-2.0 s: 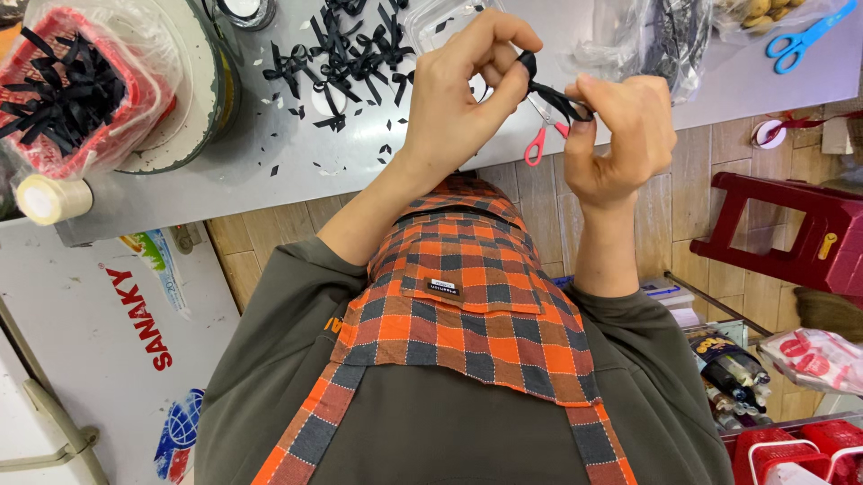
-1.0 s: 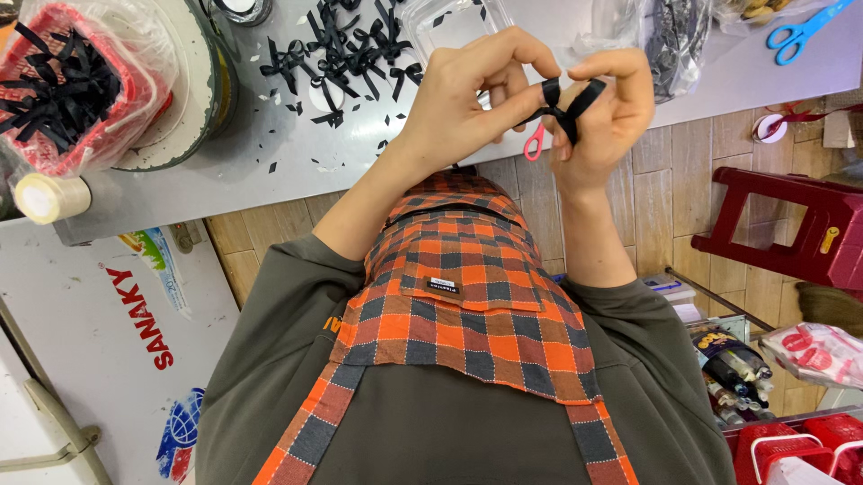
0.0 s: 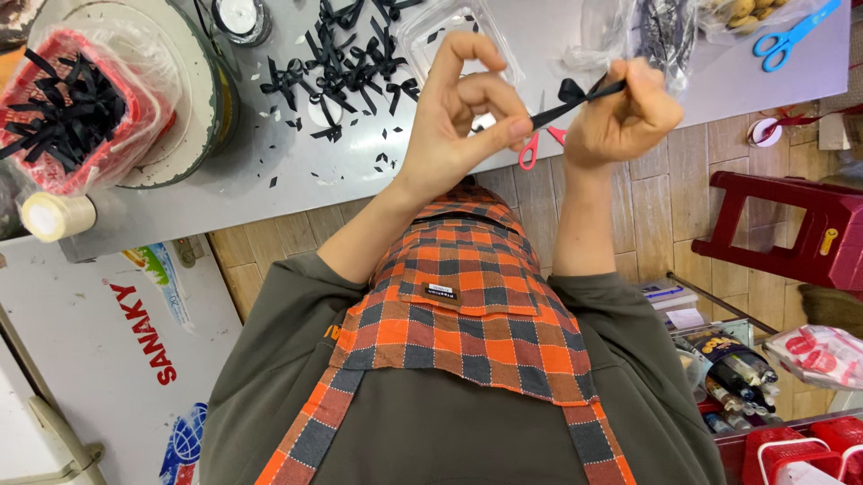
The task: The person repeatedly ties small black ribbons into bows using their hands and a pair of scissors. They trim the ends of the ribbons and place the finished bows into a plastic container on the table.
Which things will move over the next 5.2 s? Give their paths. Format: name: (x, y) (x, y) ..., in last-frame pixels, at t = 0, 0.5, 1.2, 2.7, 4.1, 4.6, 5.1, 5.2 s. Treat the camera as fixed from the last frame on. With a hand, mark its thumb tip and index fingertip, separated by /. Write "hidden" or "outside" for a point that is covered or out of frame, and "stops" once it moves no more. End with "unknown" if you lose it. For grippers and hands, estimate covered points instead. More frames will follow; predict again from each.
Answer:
pink-handled scissors: (537, 137) (537, 137) (537, 137) (537, 137) (548, 129) (515, 146) (521, 126) (543, 112)
black ribbon bow: (577, 98) (544, 87) (538, 84) (510, 75) (510, 25) (504, 27) (473, 26) (466, 31)
left hand: (522, 125)/(497, 68) (517, 97)/(538, 63) (511, 65)/(498, 63) (486, 57)/(471, 37) (500, 85)/(509, 53) (487, 114)/(503, 58) (467, 107)/(473, 37) (451, 94)/(448, 16)
right hand: (620, 68)/(638, 74) (567, 67)/(593, 76) (570, 77)/(590, 95) (546, 98)/(583, 51) (546, 147)/(570, 124) (535, 188)/(515, 144) (526, 158)/(535, 121) (544, 142)/(561, 108)

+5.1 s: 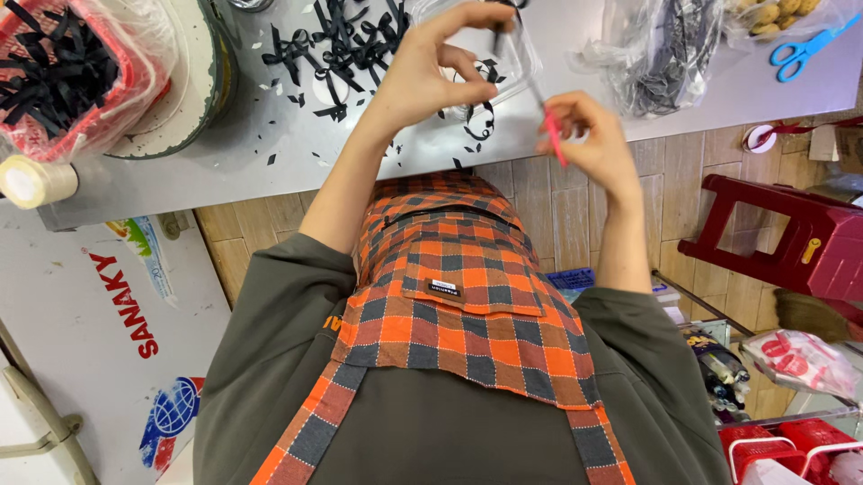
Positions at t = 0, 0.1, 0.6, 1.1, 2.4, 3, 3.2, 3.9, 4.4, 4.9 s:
pink-handled scissors: (549, 121) (566, 107) (568, 133) stops
black ribbon bow: (504, 8) (492, 13) (478, 15) (460, 18) stops
black ribbon bow: hidden hidden (506, 80) (567, 48) (573, 60) (573, 63) (567, 68) (557, 81) (556, 86) (585, 80)
left hand: (486, 95)/(501, 20) (468, 79)/outside (509, 81)/outside (533, 77)/(532, 74) (543, 63)/(553, 61) (553, 85)/(565, 55) (555, 86)/(563, 57) (543, 98)/(567, 70) (542, 69)/(534, 38) (561, 86)/(555, 45)
right hand: (538, 151)/(550, 114) (555, 136)/(576, 101) (521, 124)/(527, 92) (565, 30)/(566, 37) (578, 81)/(583, 63) (585, 56)/(573, 58) (567, 67)/(561, 65) (561, 83)/(554, 75) (585, 78)/(570, 71) (586, 74)/(604, 78)

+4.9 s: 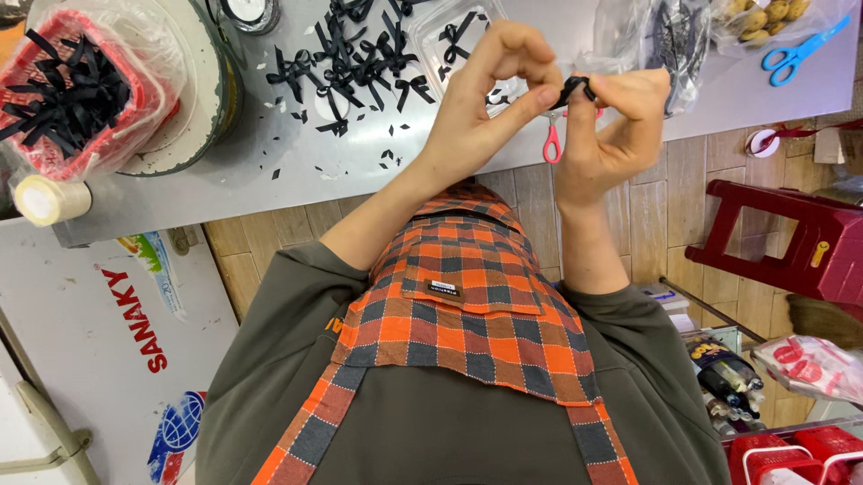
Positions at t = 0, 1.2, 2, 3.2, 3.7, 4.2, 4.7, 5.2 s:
black ribbon bow: (574, 89) (555, 79) (543, 87) (526, 86) (547, 109) (544, 106) (543, 103) (557, 85)
left hand: (551, 95)/(543, 56) (550, 103)/(540, 38) (528, 72)/(535, 45) (521, 53)/(517, 40) (531, 82)/(538, 62) (534, 76)/(532, 64) (541, 85)/(537, 74) (525, 70)/(531, 54)
right hand: (575, 83)/(592, 86) (602, 78)/(614, 61) (549, 94)/(555, 89) (552, 130)/(536, 115) (584, 70)/(565, 78) (579, 63)/(548, 82) (572, 65)/(543, 96) (609, 73)/(604, 77)

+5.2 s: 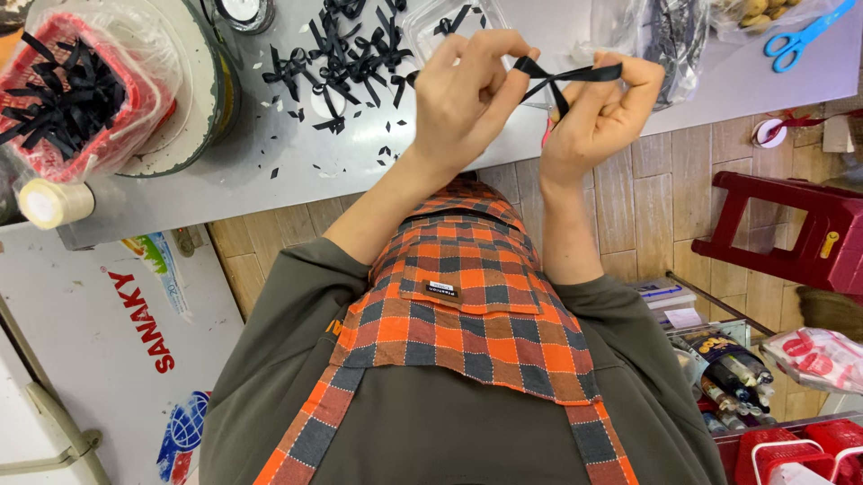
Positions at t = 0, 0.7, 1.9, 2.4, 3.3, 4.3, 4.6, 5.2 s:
pink-handled scissors: (547, 135) (547, 135) (547, 135) (547, 135) (547, 135) (557, 122) (590, 45) (633, 59)
black ribbon bow: (552, 78) (584, 100) (545, 85) (529, 91) (522, 50) (515, 38) (540, 93) (537, 76)
left hand: (518, 63)/(524, 46) (531, 138)/(527, 61) (515, 72)/(509, 75) (507, 74)/(502, 37) (515, 87)/(498, 47) (503, 85)/(515, 47) (514, 125)/(535, 78) (518, 104)/(515, 93)
right hand: (605, 64)/(600, 69) (620, 67)/(640, 70) (577, 80)/(597, 101) (563, 120)/(575, 68) (553, 122)/(569, 83) (555, 147)/(550, 109) (600, 70)/(585, 40) (594, 88)/(635, 45)

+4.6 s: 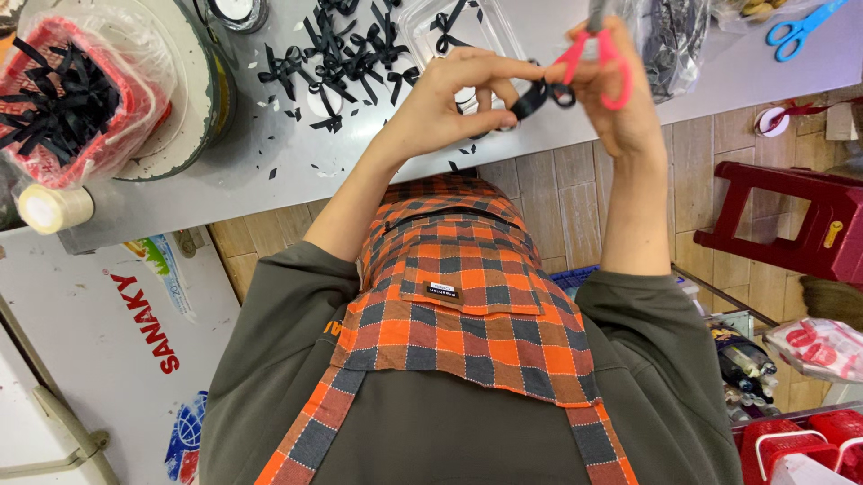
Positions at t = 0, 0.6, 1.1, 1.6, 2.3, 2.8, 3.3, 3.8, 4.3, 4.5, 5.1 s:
pink-handled scissors: (595, 47) (639, 63) (559, 141) (527, 140) (517, 136) (574, 106) (555, 113) stops
black ribbon bow: (541, 92) (539, 75) (538, 22) (528, 41) (528, 45) hidden hidden hidden hidden hidden hidden
black ribbon bow: hidden hidden hidden hidden hidden (469, 114) (510, 72) (601, 29) (536, 84) (557, 68) (603, 87)
left hand: (514, 124)/(536, 77) (519, 102)/(516, 92) (512, 90)/(526, 57) (509, 110)/(524, 65) (508, 116)/(525, 72) (446, 75)/(435, 32) (511, 68)/(513, 19) (514, 68)/(511, 67) (518, 72)/(508, 81) (513, 73)/(506, 80) (509, 126)/(507, 120)
right hand: (602, 69)/(586, 37) (596, 87)/(638, 43) (552, 187)/(550, 126) (529, 186)/(530, 134) (521, 175)/(526, 133) (569, 120)/(596, 93) (500, 91)/(513, 78) outside/(647, 38) (550, 82)/(536, 89) (616, 66)/(595, 80) (709, 68)/(673, 81)

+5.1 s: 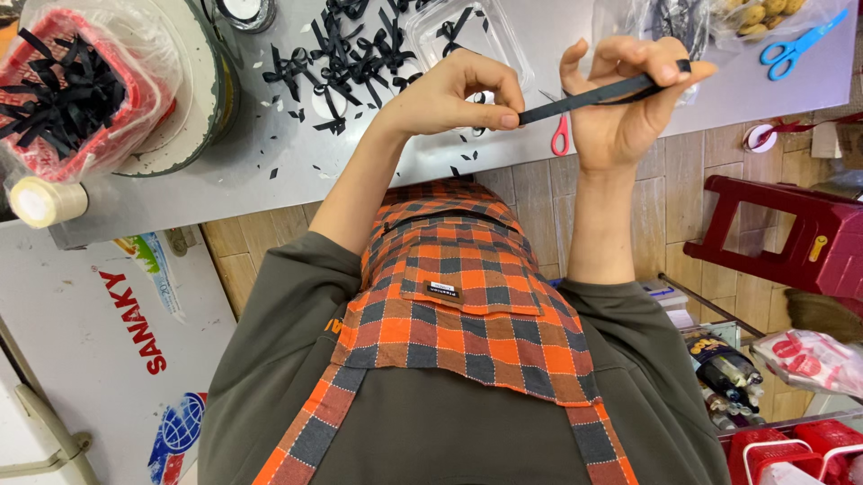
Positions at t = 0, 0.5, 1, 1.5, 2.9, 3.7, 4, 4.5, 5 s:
black ribbon bow: (607, 93) (553, 68) (559, 69) (547, 81) (567, 73) (547, 73) (557, 70) (555, 75) (547, 80)
left hand: (513, 130)/(511, 124) (517, 66)/(530, 61) (536, 92)/(547, 69) (537, 97)/(545, 75) (548, 83)/(545, 49) (549, 86)/(532, 19) (549, 90)/(529, 24) (531, 70)/(549, 36) (529, 60)/(530, 42)
right hand: (711, 77)/(675, 88) (577, 89)/(578, 65) (581, 69)/(565, 73) (550, 79)/(541, 74) (571, 75)/(589, 72) (591, 72)/(599, 71) (565, 80)/(577, 58) (547, 78)/(570, 76) (548, 93)/(566, 80)

